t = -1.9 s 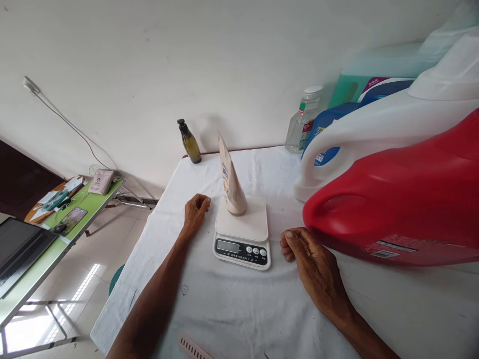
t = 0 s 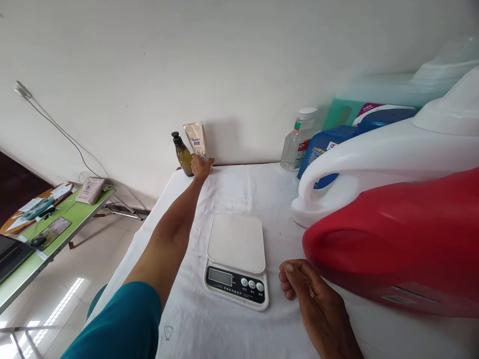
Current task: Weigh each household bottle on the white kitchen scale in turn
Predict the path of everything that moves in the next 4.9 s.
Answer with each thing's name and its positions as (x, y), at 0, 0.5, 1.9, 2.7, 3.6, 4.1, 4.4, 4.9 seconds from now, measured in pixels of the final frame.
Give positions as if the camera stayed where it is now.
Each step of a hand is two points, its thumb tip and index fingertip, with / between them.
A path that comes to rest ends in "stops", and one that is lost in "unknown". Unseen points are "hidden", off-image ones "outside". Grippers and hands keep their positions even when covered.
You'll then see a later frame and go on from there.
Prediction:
small clear bottle with white cap: (299, 142) (299, 142) (280, 140) (228, 215) (229, 209) stops

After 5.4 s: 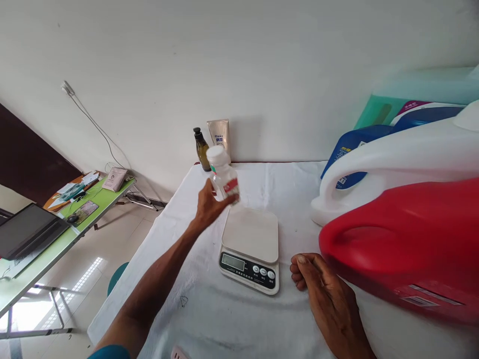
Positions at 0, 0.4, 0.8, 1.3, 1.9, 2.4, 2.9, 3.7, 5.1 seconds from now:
small clear bottle with white cap: (224, 177) (209, 154) (215, 153) stops
large white disinfectant jug: (415, 160) (415, 160) (415, 160) (415, 160) (420, 152) (303, 124) (242, 175) (252, 177) hidden
left hand: (237, 196)/(222, 185) (218, 168)/(208, 162) (224, 167)/(210, 158) (326, 158)/(302, 153) (427, 156)/(372, 167) (285, 116)/(263, 134) (212, 169)/(195, 187) (219, 178)/(206, 190) unknown

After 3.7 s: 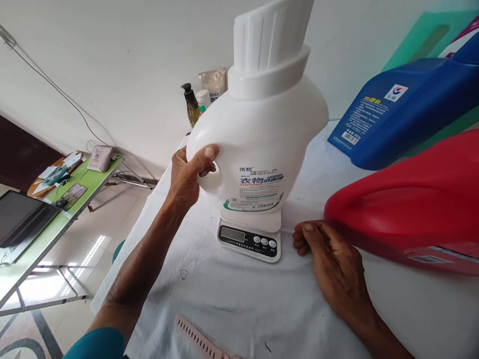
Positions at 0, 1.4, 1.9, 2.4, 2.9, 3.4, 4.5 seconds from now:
large white disinfectant jug: (256, 140) hidden (266, 140) (266, 142) (266, 142) (266, 142) hidden

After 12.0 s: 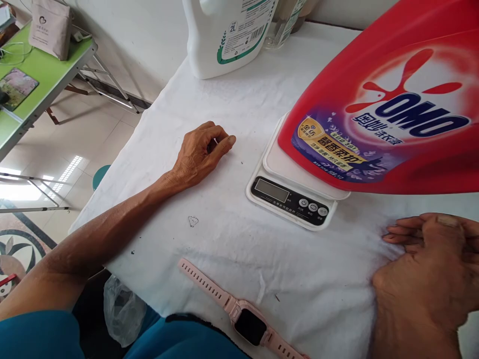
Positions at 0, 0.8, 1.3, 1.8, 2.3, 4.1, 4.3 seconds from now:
large red OMO detergent jug: (408, 100) (408, 100) (408, 100) (465, 21) outside outside outside
left hand: (233, 137)/(226, 153) (226, 132)/(222, 145) (430, 204)/(401, 155) unknown
right hand: (422, 225)/(414, 223) (405, 221)/(413, 214) (391, 206)/(392, 206) (407, 200)/(389, 206) (384, 195)/(367, 196) (366, 190)/(364, 194) (372, 189)/(361, 193)

